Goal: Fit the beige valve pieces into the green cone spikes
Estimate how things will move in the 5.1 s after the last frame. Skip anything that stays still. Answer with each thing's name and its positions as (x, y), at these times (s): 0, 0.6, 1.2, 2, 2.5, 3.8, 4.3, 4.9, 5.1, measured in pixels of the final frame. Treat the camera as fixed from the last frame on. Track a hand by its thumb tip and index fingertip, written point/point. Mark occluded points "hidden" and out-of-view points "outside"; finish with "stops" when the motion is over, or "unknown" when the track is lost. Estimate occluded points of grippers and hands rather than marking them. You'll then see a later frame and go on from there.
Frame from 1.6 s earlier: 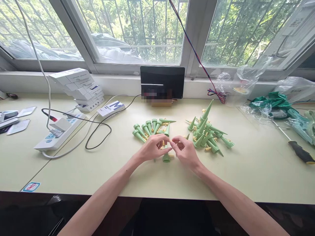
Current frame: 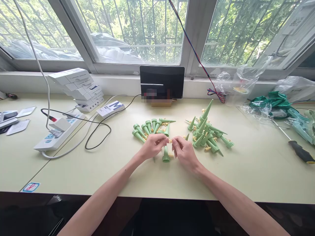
green cone spike: (166, 152) (166, 152) (166, 152) (170, 143) (163, 136) stops
left hand: (169, 140)/(168, 146) (169, 141)/(168, 145) (172, 159)/(169, 155) (171, 153)/(175, 148) (166, 139)/(167, 134) (166, 141)/(170, 136) (164, 139)/(168, 131) (165, 138)/(164, 122) (165, 138)/(164, 123)
right hand: (172, 140)/(171, 146) (173, 140)/(172, 146) (175, 139)/(174, 142) (176, 140)/(176, 140) (175, 141)/(175, 140) (174, 141)/(172, 141) stops

